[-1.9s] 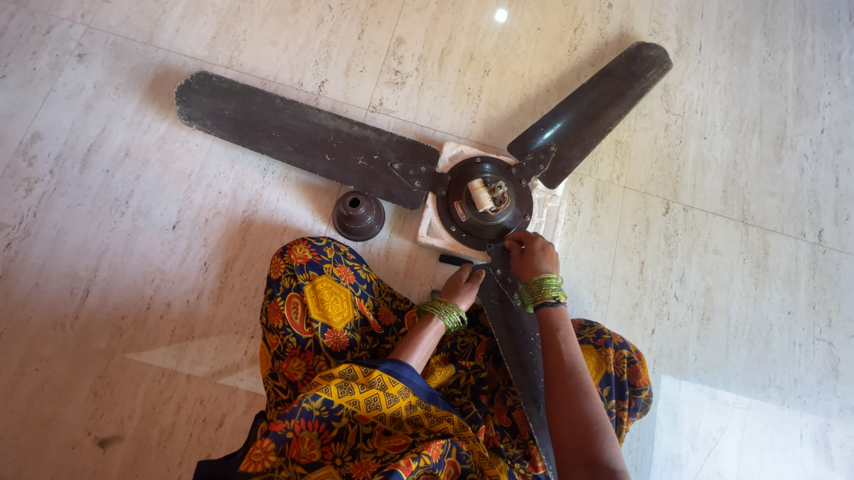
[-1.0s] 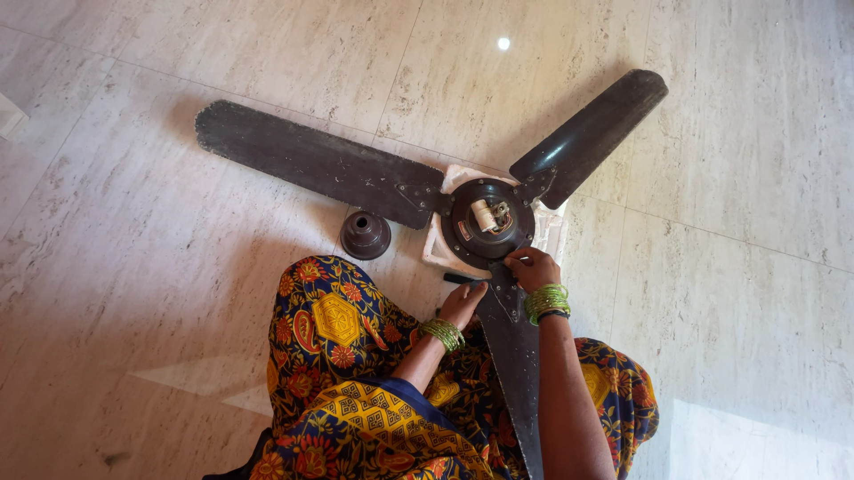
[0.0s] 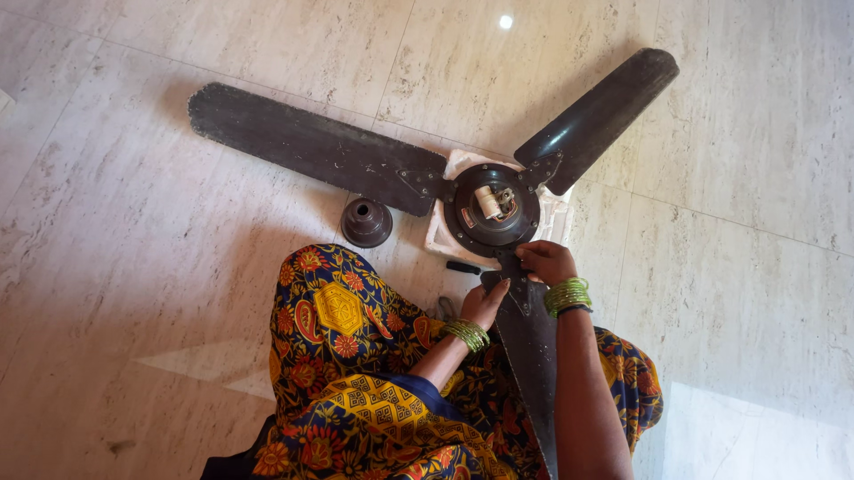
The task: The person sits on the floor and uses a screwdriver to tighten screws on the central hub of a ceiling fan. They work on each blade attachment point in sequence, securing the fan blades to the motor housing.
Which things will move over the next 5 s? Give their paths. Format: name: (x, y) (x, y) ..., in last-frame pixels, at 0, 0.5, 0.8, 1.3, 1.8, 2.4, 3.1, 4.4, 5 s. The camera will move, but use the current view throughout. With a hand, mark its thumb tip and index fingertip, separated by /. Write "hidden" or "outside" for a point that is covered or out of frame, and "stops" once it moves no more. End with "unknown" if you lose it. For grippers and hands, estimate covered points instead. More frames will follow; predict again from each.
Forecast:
dark brown fan blade: (539, 365) (548, 366) (544, 366) (539, 366) (532, 357) (533, 364) (558, 361) stops
left hand: (507, 281)/(493, 308) (514, 288)/(505, 309) (510, 283)/(500, 307) (504, 282)/(497, 306) (502, 280)/(490, 305) (503, 280)/(491, 305) (485, 260)/(467, 248) (487, 265)/(476, 242) (488, 264)/(476, 242)

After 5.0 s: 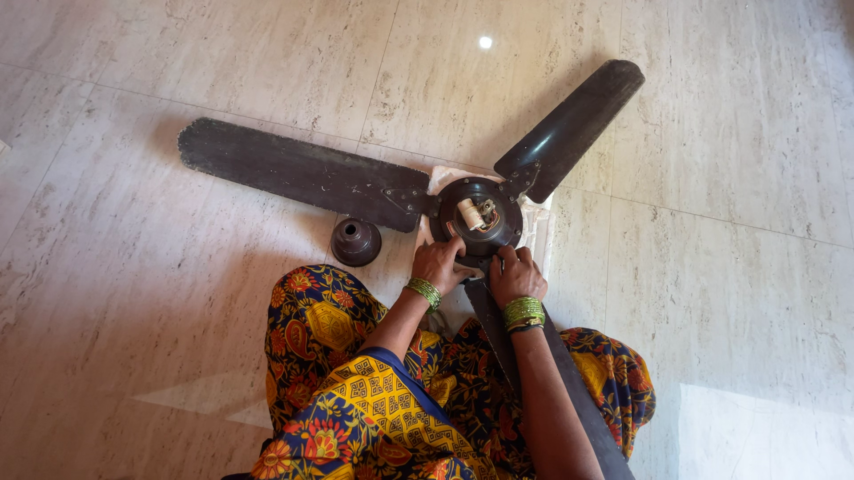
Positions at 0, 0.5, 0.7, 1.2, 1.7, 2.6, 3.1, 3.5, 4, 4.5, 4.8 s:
left hand: (474, 274)/(460, 253) (472, 274)/(460, 252) (474, 272)/(461, 253) (479, 263)/(460, 252) (467, 233)/(458, 246) (455, 274)/(459, 272) (472, 291)/(466, 289) (477, 294)/(469, 285) (476, 293)/(478, 279) (477, 287)/(478, 274) (471, 271)/(470, 261)
right hand: (494, 257)/(501, 255) (495, 259)/(500, 256) (495, 255)/(502, 256) (495, 259)/(504, 258) (490, 256)/(503, 246) (462, 301)/(462, 292) (500, 267)/(498, 260) (491, 263)/(486, 258) (493, 259)/(488, 255) (486, 266)/(482, 259) (484, 261)/(487, 257)

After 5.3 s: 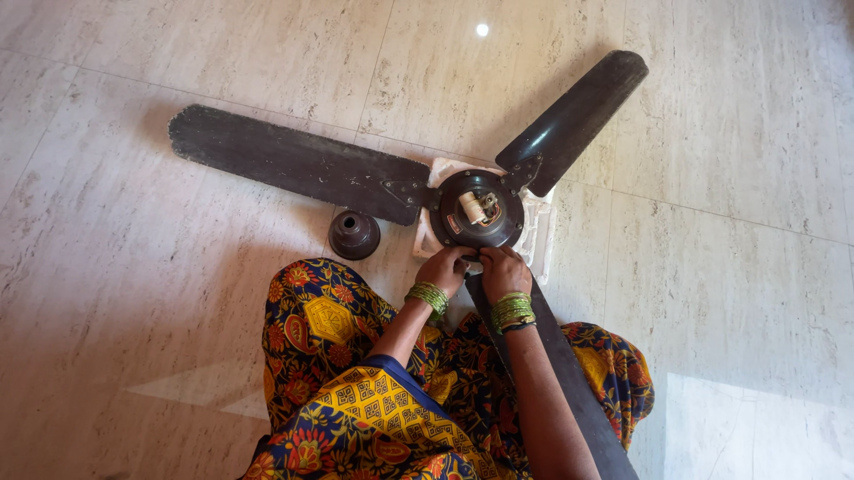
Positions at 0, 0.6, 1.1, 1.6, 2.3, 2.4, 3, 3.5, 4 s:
left hand: (464, 262)/(472, 252) (474, 282)/(475, 275) (475, 280)/(478, 278) (480, 277)/(477, 280) (476, 263)/(479, 244) (474, 261)/(478, 245) (469, 256)/(470, 244) stops

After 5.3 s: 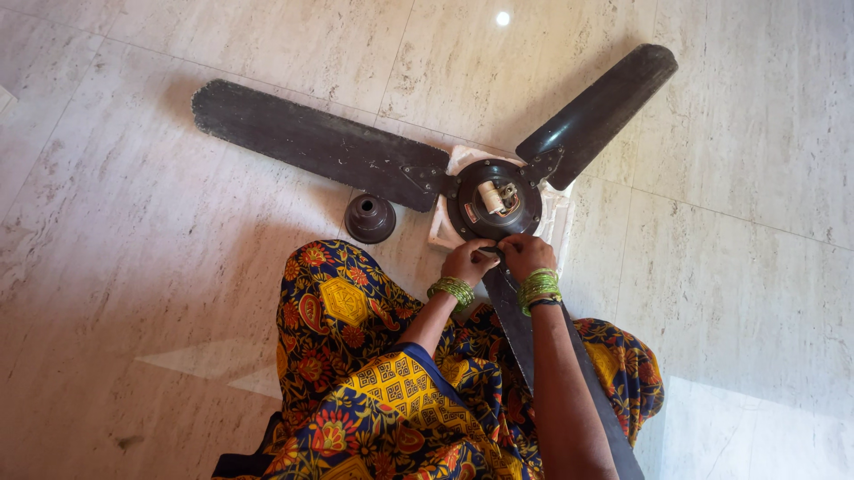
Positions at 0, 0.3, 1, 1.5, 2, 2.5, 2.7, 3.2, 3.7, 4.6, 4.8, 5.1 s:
right hand: (503, 244)/(505, 242) (503, 244)/(504, 241) (498, 249)/(502, 246) (500, 247)/(500, 244) (496, 247)/(508, 250) (498, 249)/(504, 247) (500, 250)/(504, 244) (509, 249)/(509, 239) (506, 245)/(510, 239) (499, 263)/(501, 252) (499, 252)/(500, 247) (498, 247)/(502, 244)

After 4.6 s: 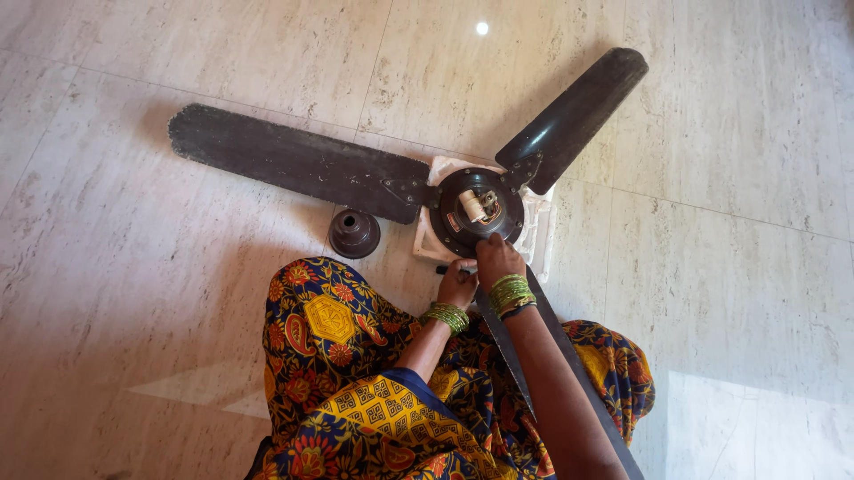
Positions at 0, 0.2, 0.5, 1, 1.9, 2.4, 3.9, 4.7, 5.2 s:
right hand: (484, 267)/(485, 256) (482, 256)/(483, 252) (481, 251)/(485, 249) (482, 249)/(497, 252) (481, 254)/(492, 256) (485, 258)/(496, 256) (489, 254)/(490, 251) (493, 269)/(486, 253) (487, 252)/(494, 254)

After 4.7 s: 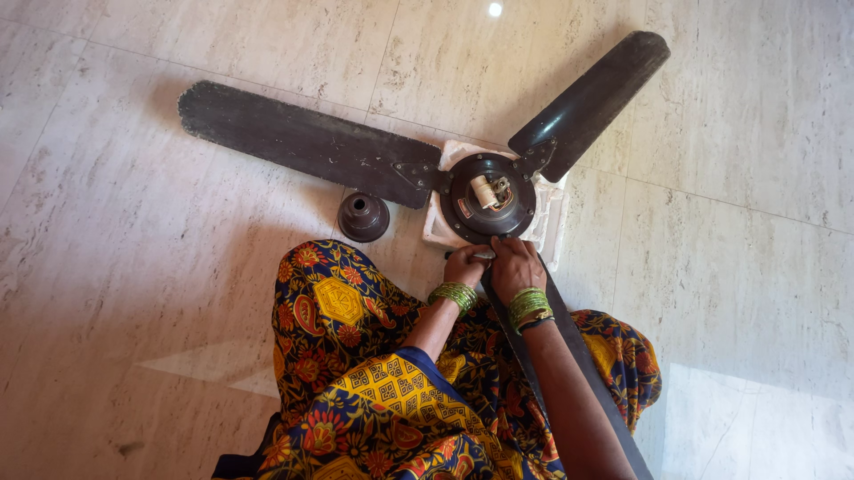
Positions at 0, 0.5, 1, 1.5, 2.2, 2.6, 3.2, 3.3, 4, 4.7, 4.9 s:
dark brown fan blade: (563, 353) (567, 352) (564, 351) (559, 351) (550, 353) (545, 353) stops
right hand: (500, 257)/(494, 241) (495, 239)/(502, 242) (502, 239)/(503, 235) (506, 242)/(505, 233) (517, 244)/(510, 235) (507, 239)/(507, 231) (497, 239)/(498, 236) stops

